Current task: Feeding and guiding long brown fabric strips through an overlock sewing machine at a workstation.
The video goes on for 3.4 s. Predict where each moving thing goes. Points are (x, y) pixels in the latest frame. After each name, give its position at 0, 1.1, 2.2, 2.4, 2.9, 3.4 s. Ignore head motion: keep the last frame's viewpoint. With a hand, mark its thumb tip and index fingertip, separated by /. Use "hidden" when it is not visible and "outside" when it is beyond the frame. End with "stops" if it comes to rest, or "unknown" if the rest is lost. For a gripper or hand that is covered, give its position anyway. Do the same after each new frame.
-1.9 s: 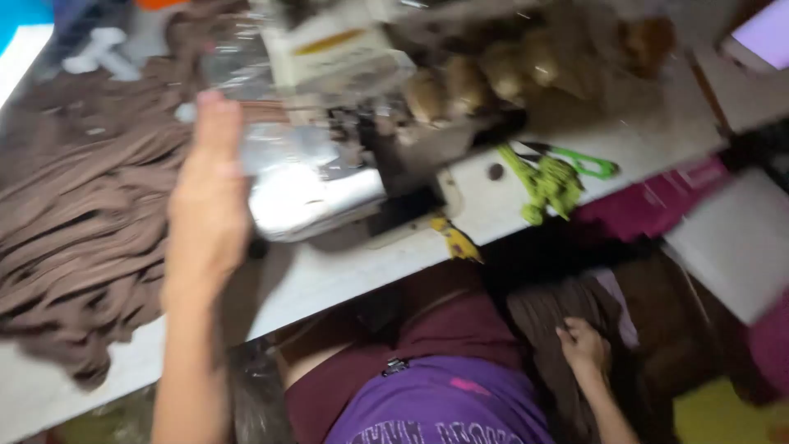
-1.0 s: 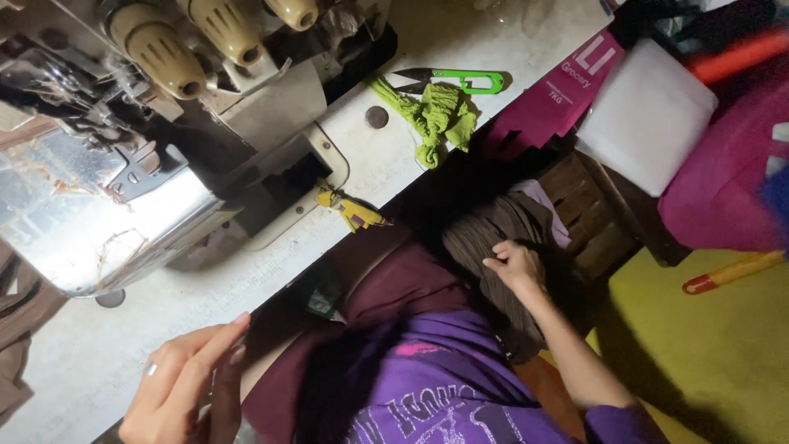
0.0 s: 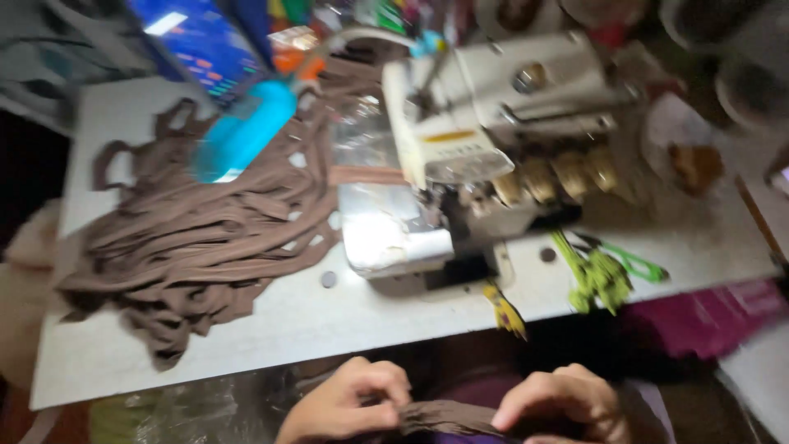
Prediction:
brown fabric strip: (450, 417) (408, 359) (438, 306) (446, 310) (456, 317) (467, 316)
left hand: (394, 419)/(405, 419) (387, 336)/(392, 318) (395, 219)/(390, 204) (377, 222)/(378, 226) (358, 265)/(360, 262) (350, 267)/(360, 256)
right hand: (524, 443)/(499, 424) (447, 390)/(440, 350) (491, 379)/(480, 341) (522, 382)/(514, 332) (558, 385)/(548, 351) (579, 380)/(565, 351)

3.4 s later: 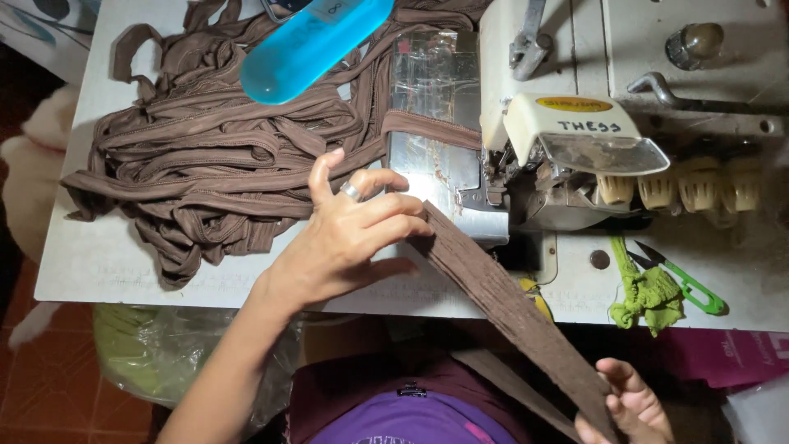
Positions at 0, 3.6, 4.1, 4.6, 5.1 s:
brown fabric strip: (515, 314) (489, 298) (489, 298) (485, 296) (489, 281)
left hand: (411, 240)/(423, 229) (463, 282)/(497, 230) (459, 288)/(500, 235) (458, 295)/(500, 242) (471, 301)/(503, 248)

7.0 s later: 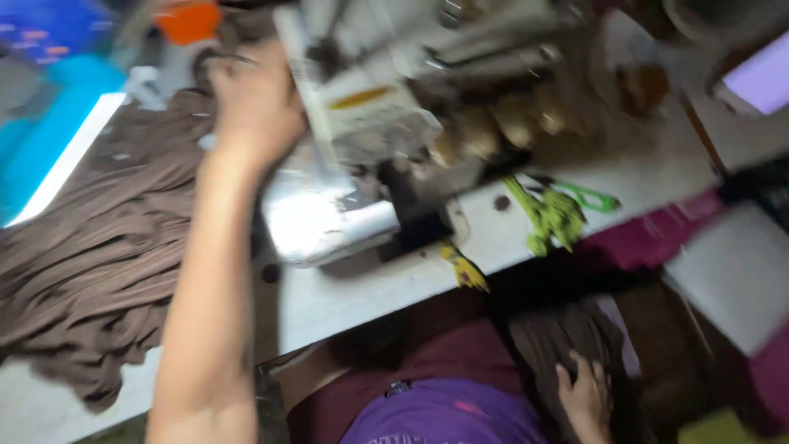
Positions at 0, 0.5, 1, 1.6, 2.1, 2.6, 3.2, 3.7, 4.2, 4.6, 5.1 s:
brown fabric strip: (228, 62) (250, 123) (267, 170) stops
brown fabric strip: hidden hidden hidden hidden (537, 414) (395, 382) (393, 399) (371, 431) (281, 388) (420, 383) (367, 267)
right hand: (559, 369)/(568, 355) (581, 379)/(590, 378) (566, 364)/(571, 355) (584, 370)/(595, 373) (529, 443)/(528, 429) (522, 374)/(523, 351) (442, 410)/(426, 387) (470, 384)/(456, 366) (443, 363)/(430, 342) (403, 394)/(393, 317) (397, 322)/(390, 314)

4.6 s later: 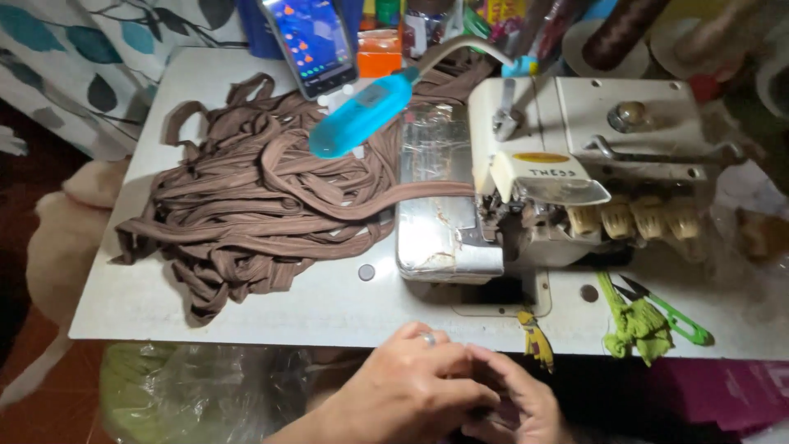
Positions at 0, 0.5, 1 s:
brown fabric strip: (493, 413) (470, 295) (508, 326)
left hand: (480, 395)/(480, 397) (477, 222)/(464, 223) (455, 258)/(454, 239)
right hand: (463, 423)/(469, 351) (468, 359)/(462, 350) (574, 426)/(573, 374)

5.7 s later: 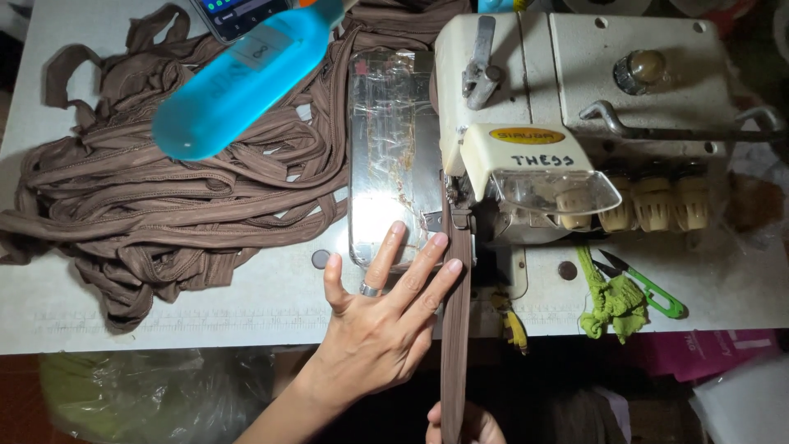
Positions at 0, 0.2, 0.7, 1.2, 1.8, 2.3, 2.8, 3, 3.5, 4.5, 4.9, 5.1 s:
brown fabric strip: (456, 314) (456, 313) (458, 293) (460, 252) (463, 210) hidden hidden hidden hidden (439, 122) stops
brown fabric strip: hidden hidden hidden hidden hidden hidden hidden hidden (501, 420) (364, 368) (445, 401) (448, 360)
left hand: (422, 316)/(456, 261) (423, 319)/(456, 262) (432, 326)/(462, 268) (425, 320)/(462, 267) (464, 278)/(485, 221) unknown
right hand: (445, 415)/(431, 419) (437, 407)/(427, 404) (448, 357)/(442, 346) (462, 297)/(457, 290) (484, 335)/(478, 332) outside (553, 442)/(564, 443) outside outside (430, 417)/(425, 402) (443, 389)/(454, 392) (455, 376)/(447, 360)

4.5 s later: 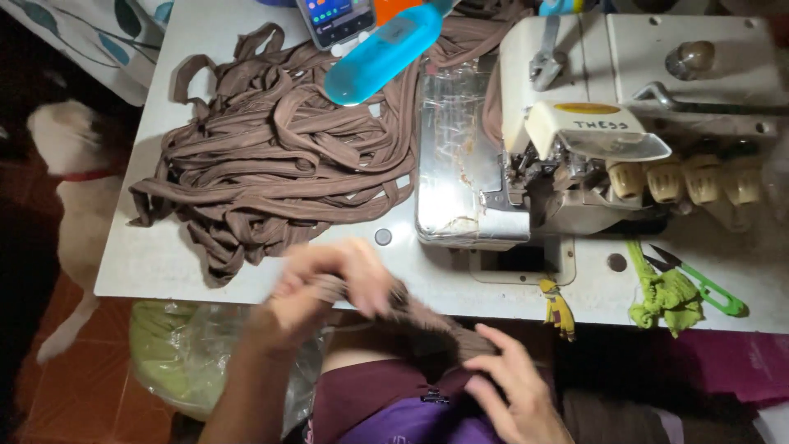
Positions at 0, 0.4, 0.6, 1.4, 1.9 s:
brown fabric strip: (419, 316) (490, 350) (495, 310) (487, 268) (509, 281)
left hand: (333, 285)/(363, 316) (521, 366)/(515, 362) (500, 288)/(505, 291) (473, 190)/(481, 206) (433, 224)/(453, 214)
right hand: (471, 383)/(467, 369) (486, 353)/(495, 360) (498, 337)/(491, 324) (503, 321)/(501, 307) (583, 357)/(577, 318)

